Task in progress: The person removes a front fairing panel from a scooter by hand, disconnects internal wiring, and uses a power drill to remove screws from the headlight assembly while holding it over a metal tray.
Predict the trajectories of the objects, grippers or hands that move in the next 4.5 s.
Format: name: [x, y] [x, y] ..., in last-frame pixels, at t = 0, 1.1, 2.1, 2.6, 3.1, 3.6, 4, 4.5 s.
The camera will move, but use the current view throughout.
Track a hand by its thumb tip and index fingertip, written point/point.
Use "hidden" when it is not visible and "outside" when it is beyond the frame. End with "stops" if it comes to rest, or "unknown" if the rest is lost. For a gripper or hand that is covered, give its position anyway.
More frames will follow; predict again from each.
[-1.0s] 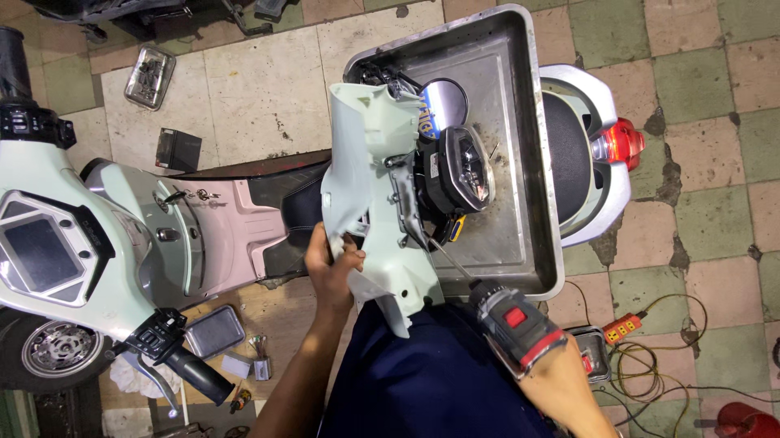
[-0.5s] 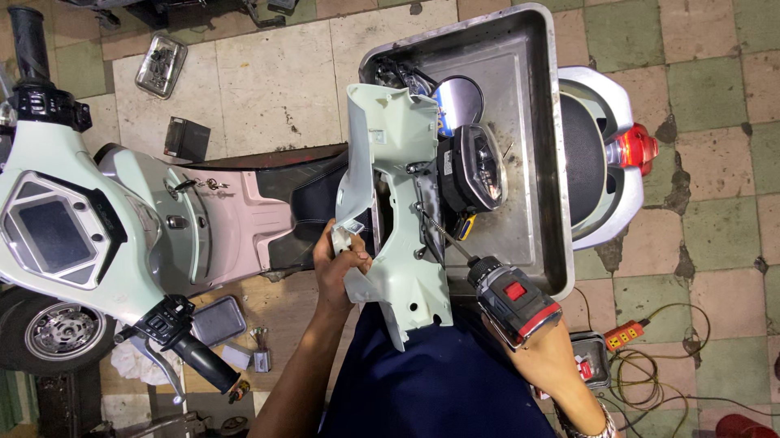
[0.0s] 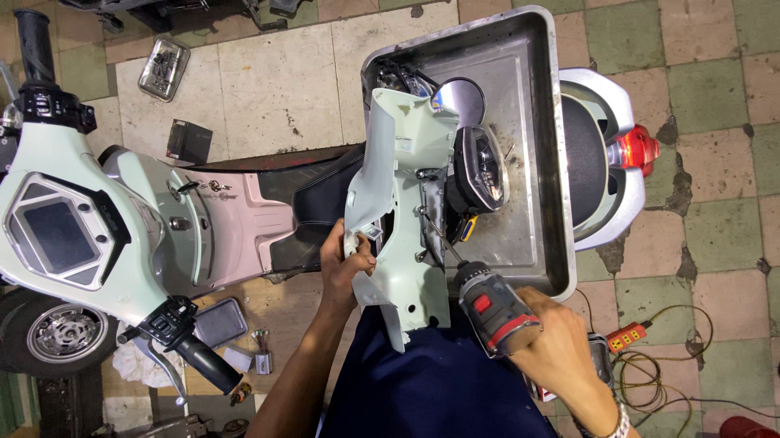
mint green fairing panel: [402, 217] [393, 216] [398, 222] [398, 228] [382, 227] [390, 220] [361, 213] [377, 223]
red and black cordless drill: [494, 310] [522, 295] [530, 267] [553, 245] [562, 267] [501, 296] [547, 299] [635, 199]
dark curved trim piece: [433, 219] [423, 215] [432, 223] [433, 228] [413, 222] [417, 216] [392, 204] [407, 212]
left hand: [367, 258]/[366, 232] [358, 256]/[355, 231] [358, 257]/[361, 234] [356, 266]/[365, 234] [354, 261]/[354, 239] [365, 249]/[361, 236] [326, 244]/[325, 230] [338, 246]/[336, 232]
right hand: [510, 331]/[513, 299] [513, 330]/[512, 309] [502, 301]/[508, 279] [525, 294]/[525, 282] [524, 308]/[527, 282] [517, 335]/[521, 326] [531, 316]/[569, 284] [650, 205]/[658, 189]

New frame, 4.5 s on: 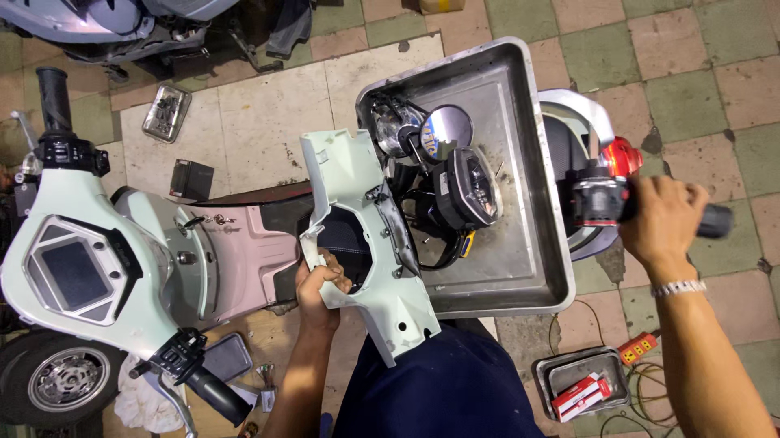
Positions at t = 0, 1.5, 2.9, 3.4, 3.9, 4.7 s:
mint green fairing panel: [366, 243] [269, 199] [340, 63] stops
large metal tray with parts: [467, 180] [467, 180] [418, 203] [429, 231] [399, 250] [399, 250]
mint scooter handlebar with display: [78, 270] [78, 270] [78, 270] [78, 270] [78, 270] [118, 260]
left hand: [331, 269]/[328, 255] [257, 198]/[237, 188] [368, 255]/[372, 255] [380, 268]/[379, 270] [258, 362]/[227, 376] [190, 336]/[119, 350]
right hand: [626, 206]/[631, 190] [417, 274]/[428, 246] [527, 248]/[549, 234] [544, 259]/[576, 238] unknown

